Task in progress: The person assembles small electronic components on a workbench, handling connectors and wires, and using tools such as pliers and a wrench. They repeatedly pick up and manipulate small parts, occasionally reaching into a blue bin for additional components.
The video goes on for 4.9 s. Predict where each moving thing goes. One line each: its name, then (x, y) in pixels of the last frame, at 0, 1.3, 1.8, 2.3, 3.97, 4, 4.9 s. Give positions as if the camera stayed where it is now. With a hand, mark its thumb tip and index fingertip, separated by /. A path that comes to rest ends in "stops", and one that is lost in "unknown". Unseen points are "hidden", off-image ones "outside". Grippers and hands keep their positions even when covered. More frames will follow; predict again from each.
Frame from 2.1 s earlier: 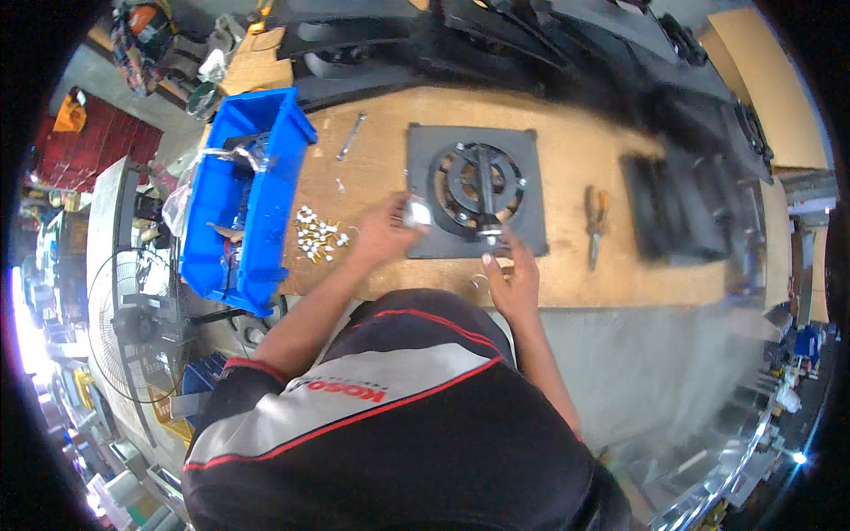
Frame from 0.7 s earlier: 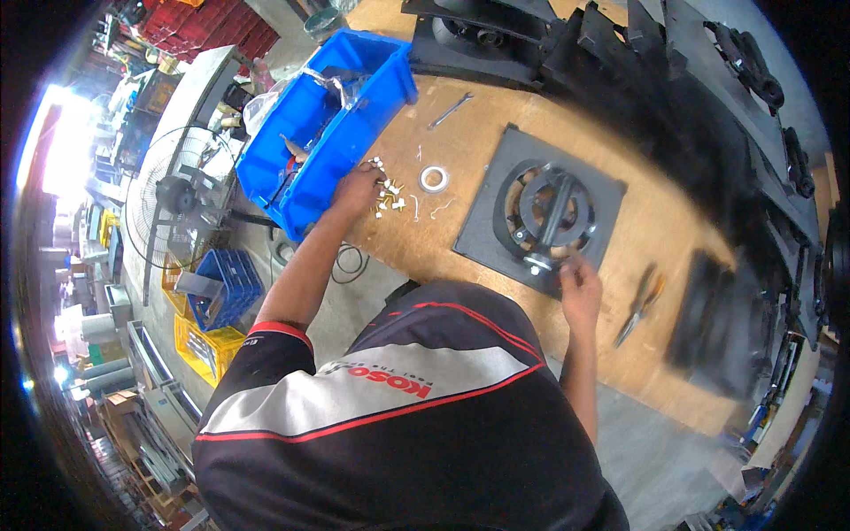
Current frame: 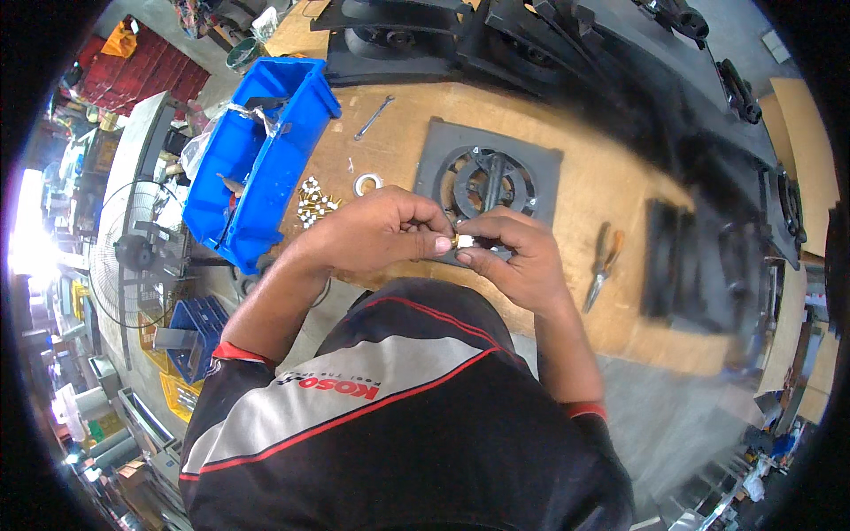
white thread seal tape roll: (369, 185) (369, 185) (369, 185) (369, 187) (338, 193) (332, 194) (324, 200)
small brass fitting: (461, 242) (425, 204) (366, 222) (332, 234) (298, 184) (298, 185) (305, 181)
left hand: (445, 249)/(442, 247) (414, 218)/(408, 201) (298, 222)/(307, 231) (327, 236)/(327, 242) (296, 190)/(295, 183) (295, 190)/(294, 183) (301, 184)/(312, 175)
right hand: (462, 257)/(461, 232) (535, 187)/(515, 192) (396, 220)/(391, 206) (392, 192)/(389, 182) (332, 216)/(338, 199) (327, 217)/(333, 199) (335, 217)/(324, 210)

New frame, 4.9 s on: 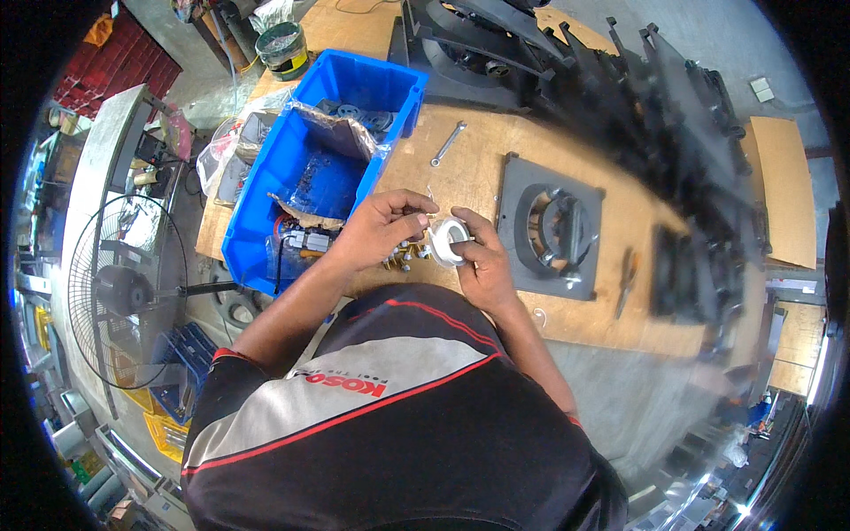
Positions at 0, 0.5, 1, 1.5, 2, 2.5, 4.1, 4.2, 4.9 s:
white thread seal tape roll: (449, 240) (448, 240) (452, 245) (449, 244) (439, 236) (453, 223) hidden hidden (472, 232)
small brass fitting: (428, 218) (423, 217) (419, 208) (427, 219) (424, 214) (444, 237) (441, 223) (440, 223) (443, 233)
left hand: (426, 221)/(433, 211) (431, 229)/(431, 212) (428, 221)/(426, 201) (426, 230)/(426, 213) (429, 225)/(429, 204) (437, 234)/(445, 208) (436, 234)/(434, 220) (436, 231)/(433, 219) (442, 239)/(439, 228)
right hand: (457, 258)/(448, 251) (439, 262)/(446, 249) (434, 256)/(455, 225) (435, 256)/(449, 217) (437, 244)/(436, 230) (446, 238)/(443, 225) (446, 235)/(440, 228) (445, 236)/(440, 226) (460, 249)/(468, 203)

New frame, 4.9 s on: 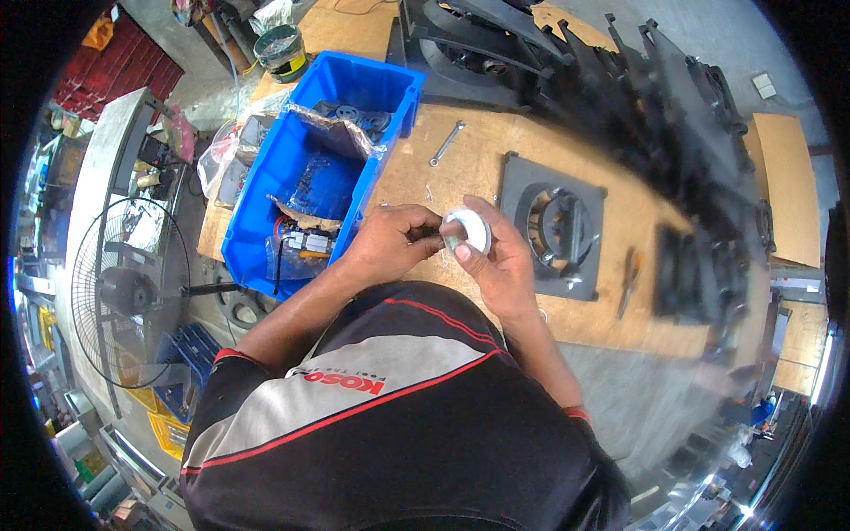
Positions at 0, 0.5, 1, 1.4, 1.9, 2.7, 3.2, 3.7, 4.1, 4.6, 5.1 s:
white thread seal tape roll: (466, 232) (476, 214) (467, 202) (442, 228) (457, 248) (454, 219) (446, 235) (475, 237) (516, 303) (580, 312) (605, 352)
small brass fitting: (440, 234) (456, 248) (454, 250) (436, 232) (441, 207) (445, 253) (433, 251) (474, 225) (521, 274) (563, 321) (595, 347)
left hand: (438, 240)/(436, 229) (449, 258)/(445, 247) (445, 259)/(445, 239) (429, 232)/(420, 213) (435, 215)/(428, 206) (431, 264)/(424, 254) (421, 251)/(414, 244) (463, 231)/(459, 225) (506, 286)/(511, 281) (567, 313)/(544, 329) (593, 351)/(582, 346)
right hand: (455, 249)/(463, 203) (480, 238)/(479, 175) (476, 257)/(482, 156) (462, 275)/(458, 182) (468, 295)/(473, 185) (487, 256)/(456, 156) (441, 273)/(446, 196) (471, 247)/(461, 242) (532, 278)/(507, 284) (565, 329)/(563, 326) (596, 354)/(592, 351)

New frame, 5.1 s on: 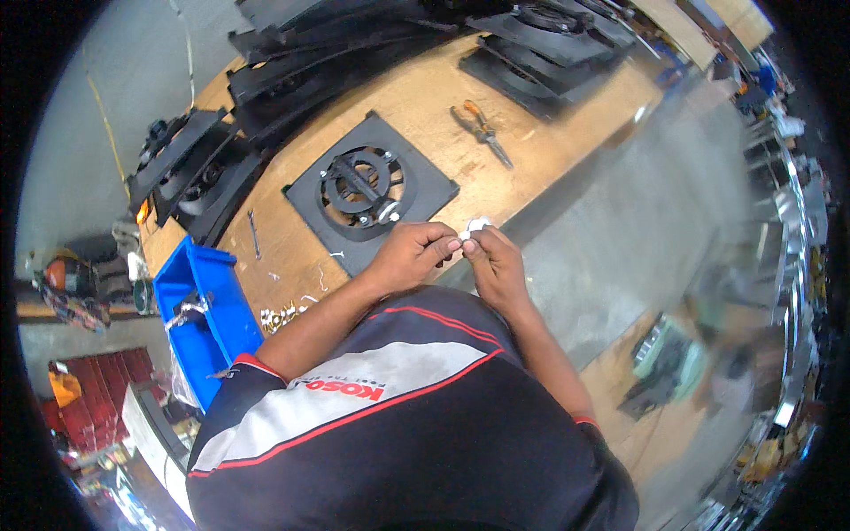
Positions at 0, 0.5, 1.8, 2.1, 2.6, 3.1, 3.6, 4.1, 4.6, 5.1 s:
white thread seal tape roll: (478, 228) (434, 241) (386, 245) (390, 277) (383, 218) (397, 209) (411, 202) (401, 207) (395, 208) (409, 220)
small brass fitting: (462, 238) (347, 216) (355, 246) (309, 236) (380, 263) (400, 265) (395, 251) (410, 269) (411, 264) (391, 239)
left hand: (458, 245)/(453, 249) (354, 216)/(351, 227) (356, 251)/(367, 253) (317, 238)/(323, 238) (367, 264)/(392, 280) (402, 268)/(407, 279) (404, 267)/(390, 270) (413, 290)/(400, 279) (411, 283)/(396, 282) (392, 252)/(393, 253)
right hand: (465, 243)/(466, 242) (429, 249)/(429, 257) (389, 271)/(399, 272) (406, 303)/(410, 299) (400, 271)/(380, 248) (405, 267)/(402, 247) (414, 264)/(400, 235) (406, 261)/(399, 249) (399, 256)/(396, 247) (410, 274)/(411, 260)

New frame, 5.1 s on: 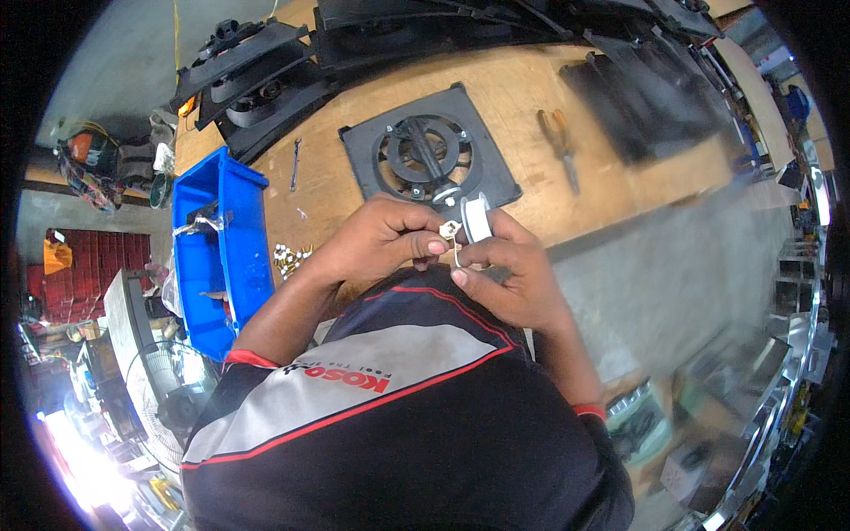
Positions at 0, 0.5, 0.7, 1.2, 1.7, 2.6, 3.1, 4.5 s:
white thread seal tape roll: (475, 220) (515, 170) (466, 188) (455, 212) (454, 219) (492, 192) (497, 210) (488, 197)
small brass fitting: (449, 231) (451, 261) (443, 263) (445, 281) (444, 287) (464, 260) (440, 254) hidden
left hand: (446, 247)/(445, 245) (446, 278)/(447, 274) (429, 276)/(436, 292) (425, 278)/(434, 307) (427, 288)/(439, 305) (455, 252)/(448, 286) (430, 229)/(427, 280) (462, 261)/(435, 267)
right hand: (457, 277)/(462, 262) (496, 182)/(493, 161) (465, 245)/(450, 216) (460, 296)/(445, 266) (456, 294)/(442, 272) (473, 247)/(466, 220) (463, 265)/(450, 245) (469, 246)/(470, 235)

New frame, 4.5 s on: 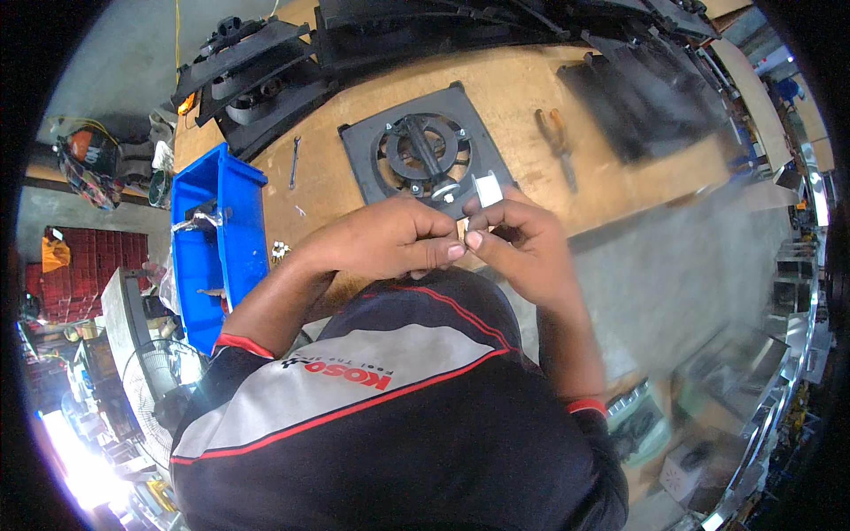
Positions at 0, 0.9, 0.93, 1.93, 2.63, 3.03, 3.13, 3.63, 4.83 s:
white thread seal tape roll: (487, 191) (478, 189) (471, 189) (319, 211) (359, 177) (367, 191) (373, 197) (347, 219) (319, 218)
small brass fitting: hidden (431, 232) (428, 232) (320, 254) (289, 232) (275, 221) stops
left hand: (462, 254)/(435, 260) (428, 227)/(431, 240) (423, 227)/(427, 244) (319, 259)/(329, 255) (315, 268)/(310, 260) (326, 263)/(331, 249) (327, 263)/(330, 251) (322, 263)/(316, 256) (319, 260)/(314, 246)
right hand: (469, 239)/(470, 228) (445, 233)/(447, 221) (441, 234)/(442, 222) (318, 268)/(311, 243) (352, 208)/(351, 198) (357, 226)/(356, 212) (363, 232)/(362, 218) (337, 251)/(342, 240) (312, 244)/(321, 243)

